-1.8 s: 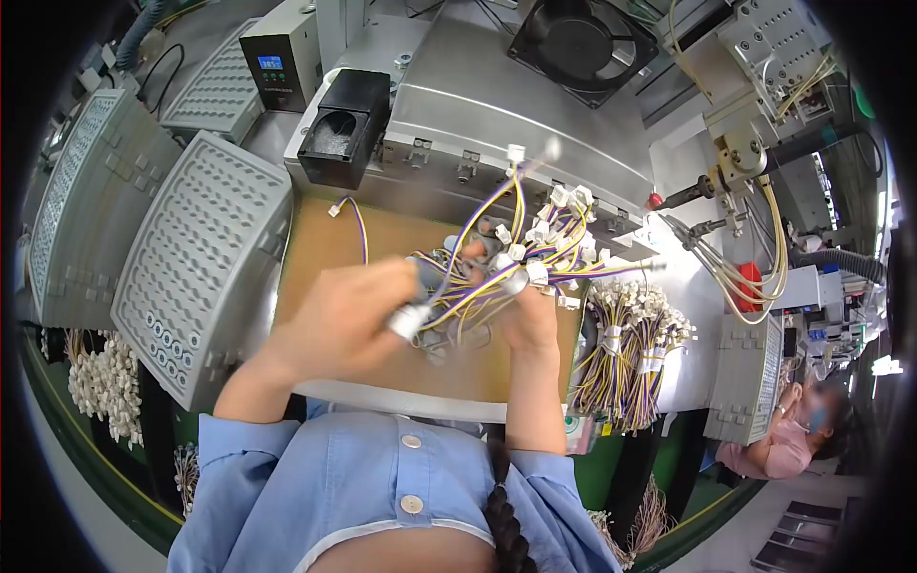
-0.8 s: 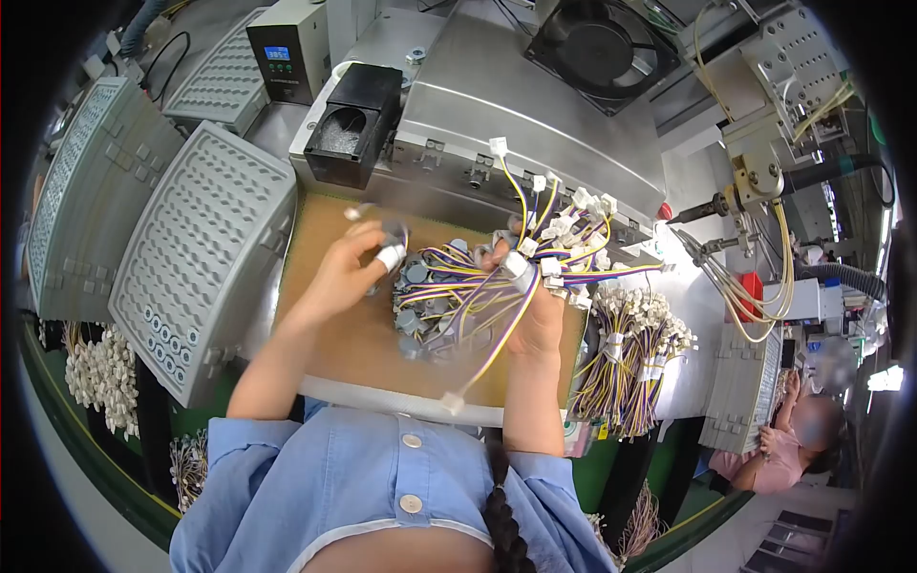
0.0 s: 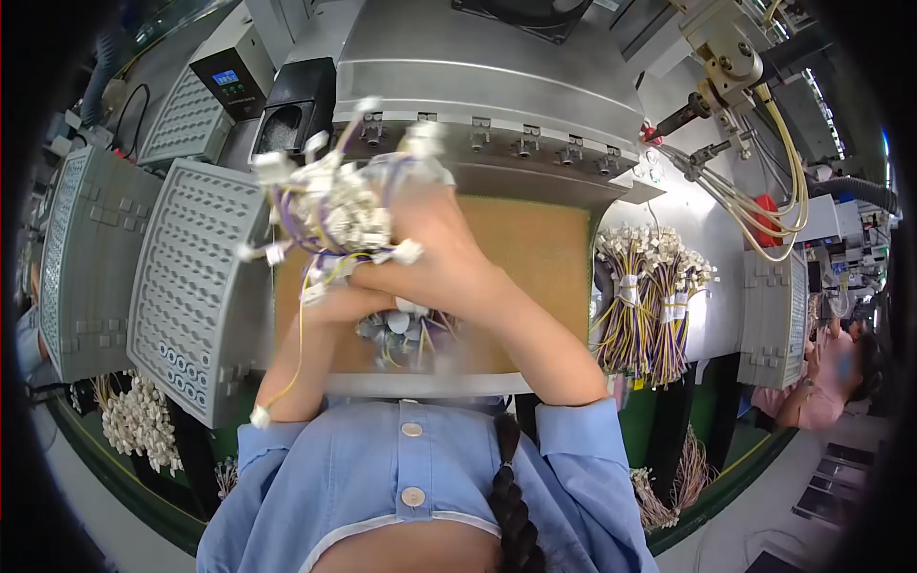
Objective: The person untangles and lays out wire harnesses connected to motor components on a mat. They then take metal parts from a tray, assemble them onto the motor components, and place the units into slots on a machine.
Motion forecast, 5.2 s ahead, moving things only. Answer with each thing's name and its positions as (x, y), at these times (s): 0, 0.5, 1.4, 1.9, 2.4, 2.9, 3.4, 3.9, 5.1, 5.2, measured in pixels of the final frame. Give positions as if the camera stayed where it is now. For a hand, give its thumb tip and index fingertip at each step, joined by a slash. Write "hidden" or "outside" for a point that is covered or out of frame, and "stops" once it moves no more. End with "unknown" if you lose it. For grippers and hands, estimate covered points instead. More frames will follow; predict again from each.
bunch of wire harnesses with round motors: (365, 244) (340, 252) (377, 248) (388, 255) (394, 257) (375, 277) (339, 285) (374, 280) (375, 253) (379, 260)
left hand: (410, 296)/(409, 248) (356, 230)/(357, 197) (391, 242)/(393, 198) (358, 297)/(354, 251) (343, 291)/(340, 235) (208, 324)/(237, 246) (140, 308)/(151, 262) (203, 276)/(212, 254) (304, 273)/(293, 213) (239, 265)/(267, 203)
right hand: (359, 266)/(358, 213) (413, 309)/(400, 277) (415, 304)/(420, 239) (464, 269)/(454, 227) (444, 274)/(439, 230) (504, 266)/(483, 223) (445, 250)/(444, 241) (460, 279)/(454, 237) (441, 234)/(430, 209) (456, 212)/(443, 193)

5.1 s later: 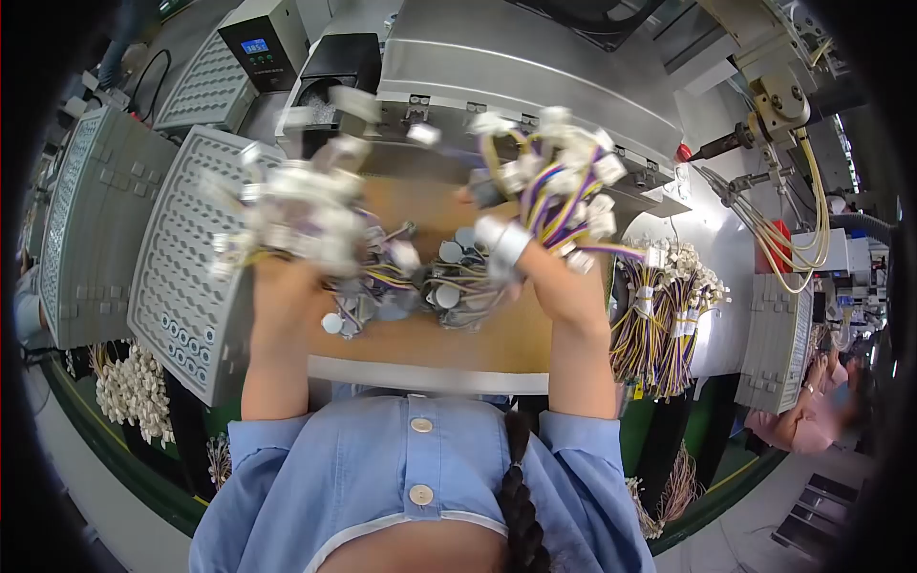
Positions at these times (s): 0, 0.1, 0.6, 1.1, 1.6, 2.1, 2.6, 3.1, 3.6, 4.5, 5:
bunch of wire harnesses with round motors: (415, 244) (418, 251) (446, 232) (388, 238) (415, 261) (441, 278) (386, 257) (396, 257) (396, 257) (392, 244) (384, 268)
left hand: (336, 257)/(326, 192) (265, 243)/(299, 178) (449, 274)/(443, 193) (392, 230)/(397, 199) (424, 245)/(427, 214) (463, 277)/(452, 224) (370, 262)/(390, 236) (401, 248)/(424, 225) (413, 263)/(422, 234) (323, 355)/(309, 312) (162, 387)/(159, 383)
right hand: (490, 231)/(479, 203) (504, 210)/(489, 189) (437, 248)/(435, 204) (516, 291)/(541, 186) (616, 334)/(623, 318) (540, 298)/(541, 256) (524, 280)/(528, 245) (499, 299)/(517, 260) (476, 269)/(481, 214) (388, 279)/(397, 250) (359, 273)/(385, 236)

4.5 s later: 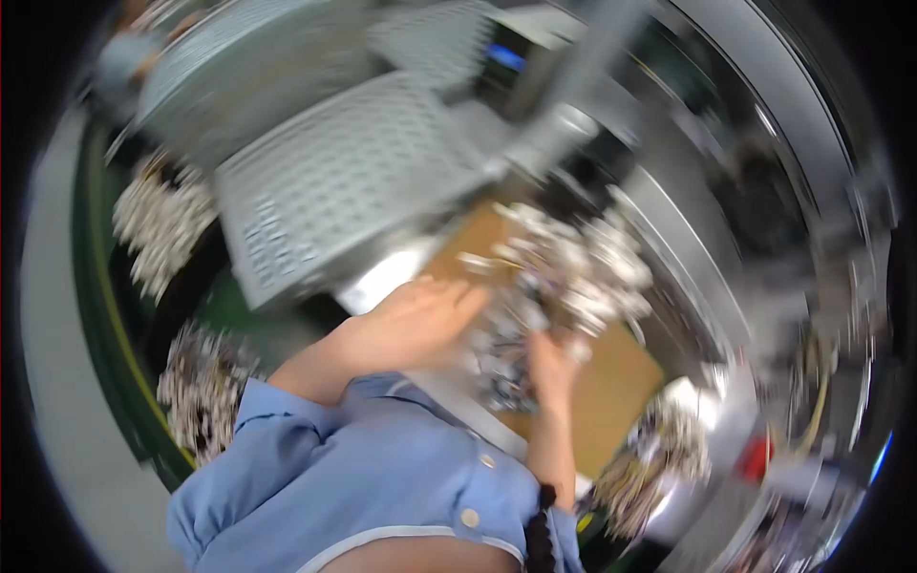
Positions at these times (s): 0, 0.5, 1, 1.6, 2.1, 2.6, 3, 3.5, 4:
bunch of wire harnesses with round motors: (545, 301) (538, 316) (527, 306) (523, 306) (515, 302) stops
left hand: (453, 349)/(466, 309) (201, 249)/(200, 243) (229, 230)/(229, 213) (236, 226)/(228, 200) (233, 220)/(221, 199) (251, 211)/(248, 190) (250, 209)/(247, 187) (230, 205)/(220, 185) (232, 211)/(219, 199)
right hand: (526, 324)/(542, 307) (522, 308)/(549, 293) (512, 303)/(547, 288) (507, 301)/(545, 281) (502, 298)/(538, 278) (502, 298)/(539, 278) (502, 297)/(537, 276) (503, 296)/(535, 279) (503, 295)/(531, 281)

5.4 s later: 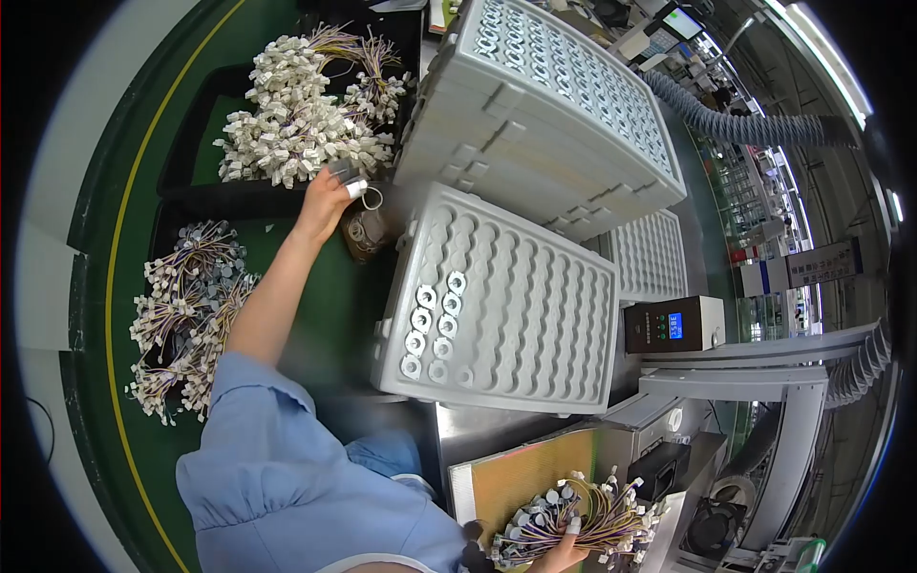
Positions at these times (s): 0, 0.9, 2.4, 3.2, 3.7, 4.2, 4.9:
bunch of wire harnesses with round motors: (577, 524) (585, 560) (580, 536) (572, 533) (577, 538) (568, 529) (567, 528)
rubber band: (371, 198) hidden hidden (577, 567) (581, 570) (596, 555) (571, 553)
left hand: (358, 190)/(353, 165) (558, 534)/(592, 513) (584, 544)/(589, 536) (580, 540)/(580, 533) (580, 548)/(584, 537) (574, 535)/(581, 523) (571, 537)/(574, 525)
right hand: (577, 519)/(596, 514) (577, 559)/(587, 553) outside/(595, 570) outside/(587, 567) outside/(588, 572) (589, 563)/(609, 553) outside/(575, 566)

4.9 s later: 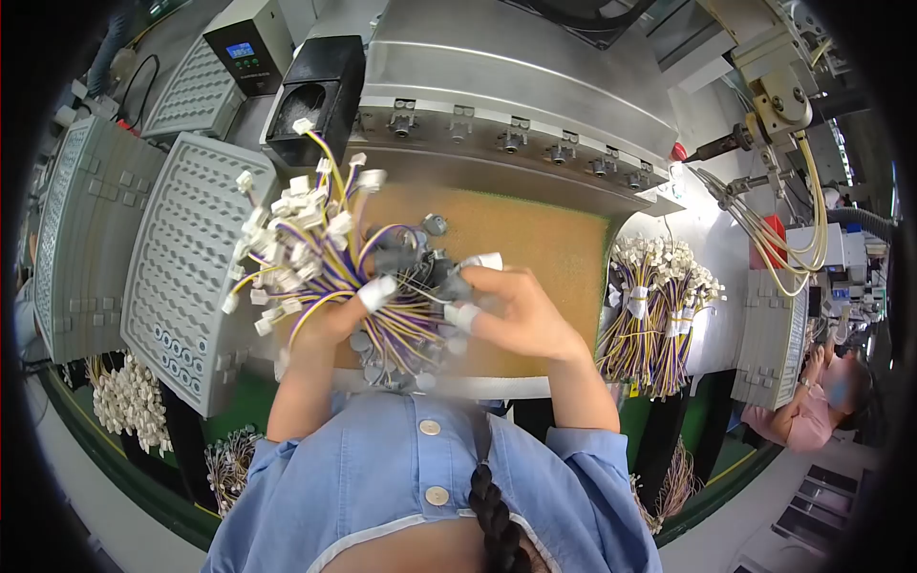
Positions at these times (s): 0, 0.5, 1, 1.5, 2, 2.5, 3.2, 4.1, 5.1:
bunch of wire harnesses with round motors: (365, 286) (348, 291) (362, 293) (353, 300) (424, 277) (396, 301) (370, 314) (355, 293) (319, 320)
left hand: (384, 285)/(389, 259) (320, 296)/(339, 288) (347, 330)/(315, 264) (344, 353)/(322, 324) (427, 269)/(455, 243) (366, 329)/(377, 298) (349, 297)/(352, 269) (344, 298)/(340, 236) (306, 326)/(303, 327)
right hand: (458, 311)/(453, 293) (362, 333)/(351, 310) (388, 372)/(370, 321) (337, 273)/(323, 259) (456, 337)/(474, 310) (621, 306)/(633, 291) (409, 351)/(404, 319) (404, 364)/(386, 313) (499, 329)/(503, 306)

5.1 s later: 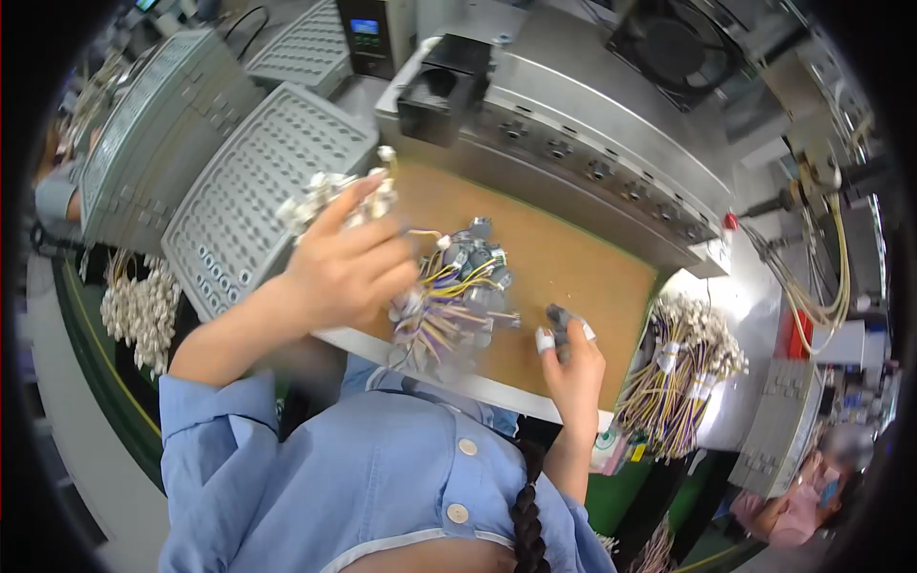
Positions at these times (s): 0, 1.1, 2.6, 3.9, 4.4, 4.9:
bunch of wire harnesses with round motors: (401, 265) (206, 414) hidden hidden hidden hidden
bundle of wires with small green circuit boards: hidden hidden (477, 277) (392, 248) (452, 254) (447, 257)
white paper wrap: hidden hidden (485, 284) (433, 271) (599, 299) (708, 529)
left hand: (386, 268)/(384, 266) (194, 410)/(177, 416) (468, 269)/(491, 242) (411, 216)/(416, 200) (446, 217)/(454, 205) (437, 212)/(448, 217)
right hand: (548, 337)/(556, 317) (486, 356)/(484, 330) (502, 376)/(502, 344) (460, 298)/(463, 277) (604, 336)/(618, 317) (705, 498)/(683, 492)

